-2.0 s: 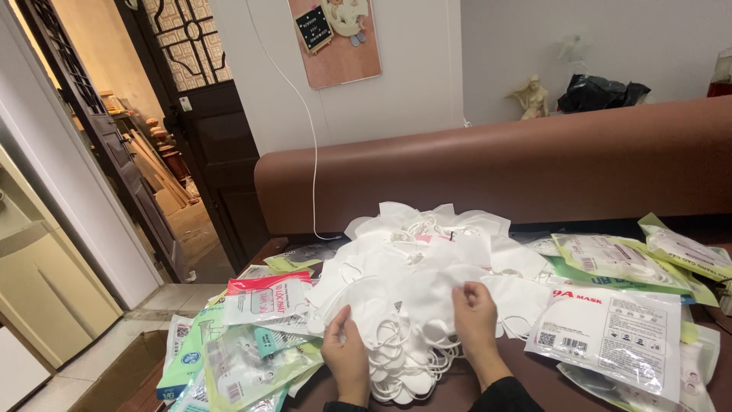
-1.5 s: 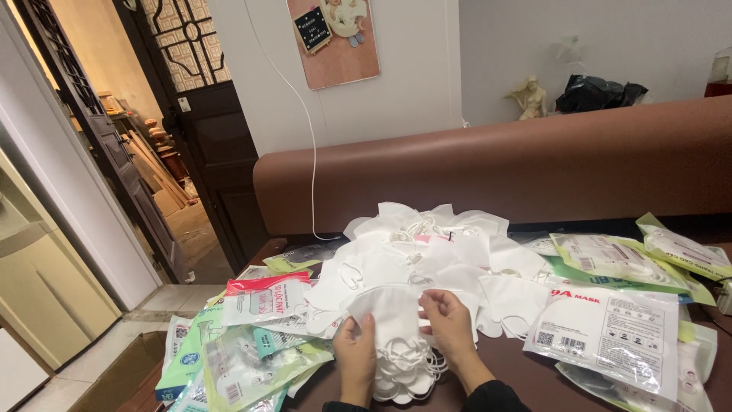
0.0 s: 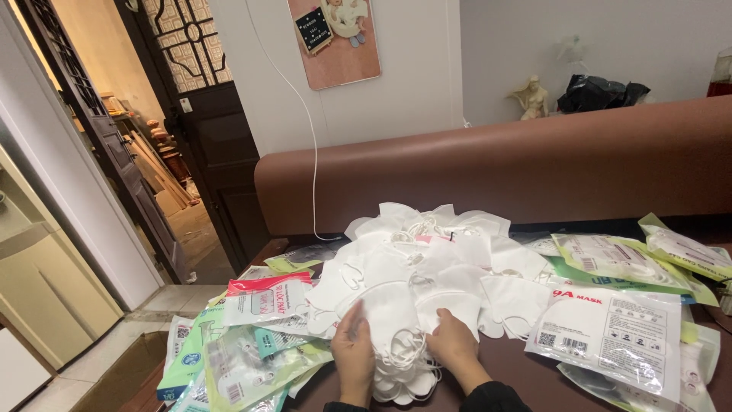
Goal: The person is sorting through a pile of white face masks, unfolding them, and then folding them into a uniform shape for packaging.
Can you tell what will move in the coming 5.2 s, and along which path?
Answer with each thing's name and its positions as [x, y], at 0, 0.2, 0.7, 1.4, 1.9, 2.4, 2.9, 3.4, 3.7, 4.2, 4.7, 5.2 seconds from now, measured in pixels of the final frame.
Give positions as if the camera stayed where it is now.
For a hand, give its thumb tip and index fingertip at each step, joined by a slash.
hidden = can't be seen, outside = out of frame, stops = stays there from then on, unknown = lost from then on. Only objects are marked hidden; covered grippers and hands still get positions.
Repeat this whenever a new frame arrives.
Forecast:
stack of white face masks: [385, 320] [386, 321] [377, 318] [374, 318] [371, 319] [386, 329] [383, 325] [372, 322] [373, 323] [376, 334] [374, 323] [351, 311]
white face mask: [446, 311] [447, 309] [434, 302] hidden hidden hidden hidden hidden hidden hidden hidden hidden
white face mask: hidden hidden hidden [445, 309] [430, 308] [393, 318] hidden hidden hidden hidden hidden hidden
white face mask: hidden hidden hidden hidden hidden hidden [448, 312] [437, 295] [421, 303] [404, 314] [405, 306] hidden
left hand: [364, 322]/[359, 302] [365, 323]/[369, 310] [359, 322]/[361, 309] [357, 320]/[341, 306] [354, 321]/[355, 310] [371, 315]/[373, 312] [359, 315]/[359, 308] [350, 316]/[348, 310] [367, 316]/[369, 319] [374, 317]/[383, 320] [366, 313]/[380, 329] [332, 313]/[344, 304]
right hand: [429, 336]/[440, 312] [424, 327]/[434, 324] [442, 308]/[439, 309] [416, 324]/[430, 316] [441, 304]/[439, 300] [420, 301]/[415, 305] [415, 333]/[416, 320] [462, 285]/[470, 274] [445, 287]/[448, 280] [437, 295]/[437, 290] [440, 291]/[441, 291] [420, 314]/[423, 317]

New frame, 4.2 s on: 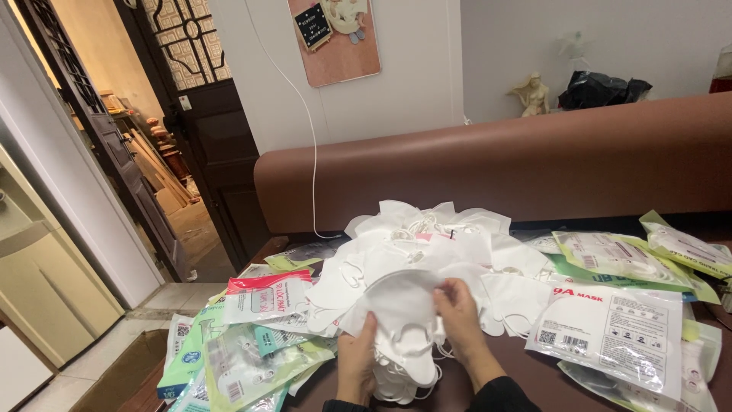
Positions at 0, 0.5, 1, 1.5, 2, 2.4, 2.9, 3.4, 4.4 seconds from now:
stack of white face masks: [375, 332] [373, 321] [350, 309] [352, 307] [373, 321] [356, 315] [352, 314] [380, 326] [381, 323]
white face mask: hidden hidden [441, 307] [441, 310] [407, 310] hidden hidden hidden hidden
white face mask: hidden hidden hidden hidden hidden [445, 310] [414, 291] [386, 315] hidden
white face mask: hidden hidden hidden hidden hidden hidden hidden [455, 308] [442, 295]
left hand: [373, 315]/[382, 318] [365, 310]/[379, 326] [331, 311]/[343, 302] [335, 310]/[343, 304] [359, 306]/[365, 331] [343, 313]/[339, 313] [337, 314]/[330, 312] [369, 314]/[367, 314] [374, 316]/[360, 315]
right hand: [437, 293]/[436, 287] [439, 289]/[440, 289] [419, 312]/[423, 314] [407, 335]/[416, 328] [432, 291]/[429, 293] [411, 341]/[412, 309] [444, 289]/[444, 282] [416, 303]/[413, 300] [469, 282]/[468, 284]

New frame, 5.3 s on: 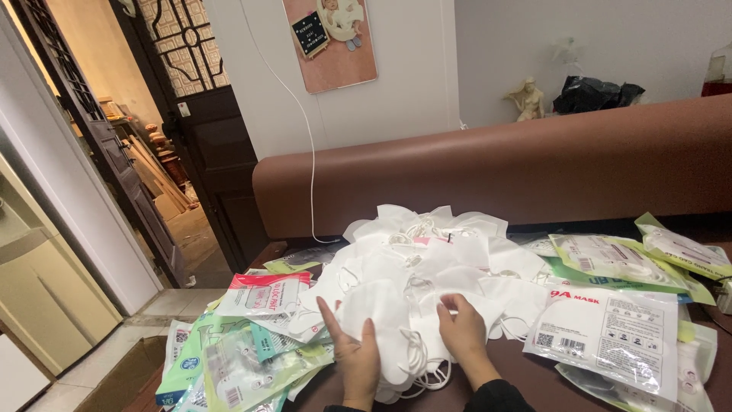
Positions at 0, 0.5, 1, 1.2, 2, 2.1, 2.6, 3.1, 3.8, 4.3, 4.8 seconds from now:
stack of white face masks: [377, 326] [381, 327] [380, 331] [381, 330] [389, 329] [390, 331] [404, 349] [378, 335] [474, 336] [460, 330] [470, 350]
white face mask: hidden hidden hidden hidden [448, 325] [440, 323] [405, 332] hidden hidden hidden hidden
left hand: [369, 322]/[315, 299] [368, 324]/[367, 305] [365, 329]/[367, 313] [368, 325]/[369, 312] [374, 325]/[362, 298] [376, 328]/[382, 312] [380, 316]/[389, 333] [350, 320]/[313, 301] [462, 353]/[464, 343] [469, 360]/[461, 343] [466, 374]/[463, 329]
right hand: [440, 305]/[441, 302] [444, 328]/[444, 316] [466, 292]/[466, 290] [479, 282]/[482, 283] [460, 333]/[458, 328] [458, 309]/[454, 314] [412, 322]/[415, 320] [405, 325]/[429, 268] [474, 365]/[477, 342] [474, 358]/[479, 341] [464, 380]/[473, 327]

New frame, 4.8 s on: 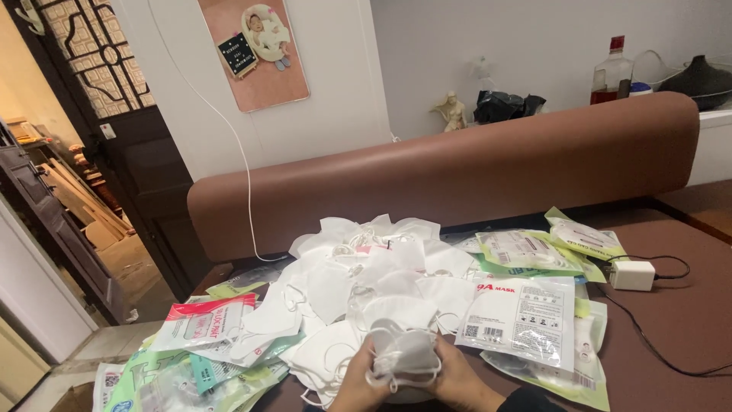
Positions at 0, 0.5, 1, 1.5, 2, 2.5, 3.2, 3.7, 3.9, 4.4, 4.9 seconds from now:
stack of white face masks: [404, 355] [415, 383] [390, 354] [394, 363] [392, 367] [386, 365] stops
left hand: [400, 379]/[397, 336] [400, 385]/[405, 388] [385, 355]/[380, 340] [370, 348]/[373, 332] [366, 353]/[374, 334] [362, 350]/[367, 335] stops
right hand: [398, 385]/[406, 332] [406, 386]/[404, 353] [408, 369]/[417, 317] [437, 359]/[432, 331] [439, 364]/[439, 322] [430, 365]/[419, 350] [421, 355]/[411, 341] [414, 364]/[409, 340] [416, 367]/[413, 327] [415, 365]/[418, 317] [414, 361]/[409, 336]

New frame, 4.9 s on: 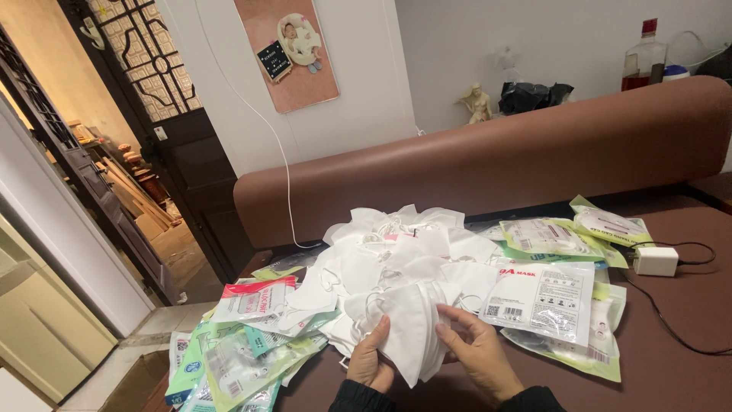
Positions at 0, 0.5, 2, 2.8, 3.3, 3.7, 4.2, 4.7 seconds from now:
stack of white face masks: [408, 328] [409, 329] [422, 333] [432, 351] [438, 341] [461, 328] [408, 346] [412, 367]
teal-edged clear plastic pouch: [246, 348] [246, 348] [246, 348] [247, 350] [306, 300] [341, 386] [341, 386] [328, 368]
left hand: [388, 316]/[392, 308] [390, 317]/[395, 307] [407, 325]/[397, 310] [271, 354]/[276, 353] [270, 295]/[275, 296] [351, 334]/[346, 322] [399, 354]/[397, 349] [366, 359]/[366, 366]
right hand: [436, 327]/[432, 307] [434, 328]/[432, 313] [439, 336]/[443, 310] [459, 347]/[446, 324] [460, 340]/[453, 314] [483, 326]/[482, 304] [437, 346]/[432, 324] [434, 358]/[419, 339]

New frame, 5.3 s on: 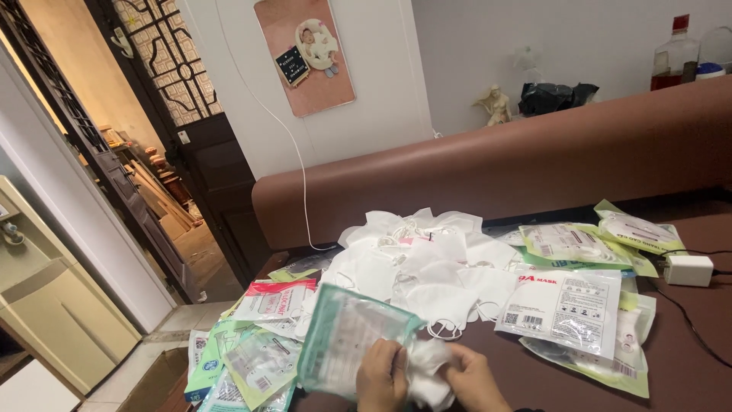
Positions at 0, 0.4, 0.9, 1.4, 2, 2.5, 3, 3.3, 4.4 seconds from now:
stack of white face masks: [428, 370] [423, 376] [431, 382] [430, 391] [447, 378] [420, 365] [423, 370] [422, 369] [398, 341]
teal-edged clear plastic pouch: [355, 343] [354, 348] [401, 354] [415, 354] [397, 340] [377, 361] [377, 356] [372, 357] [396, 327]
left hand: [402, 351]/[401, 356] [401, 349]/[400, 358] [409, 361]/[405, 371] [419, 370]/[414, 378] [414, 367]/[401, 374] [395, 349]/[397, 346] [394, 358]/[397, 346] [408, 357]/[406, 343] [423, 372]/[427, 363]
right hand: [434, 367]/[430, 347] [423, 373]/[417, 360] [450, 393]/[416, 376] outside/[403, 371] [447, 375]/[434, 351] [447, 366]/[432, 340] [443, 376]/[424, 346] [424, 376]/[420, 357] [418, 367]/[417, 380]

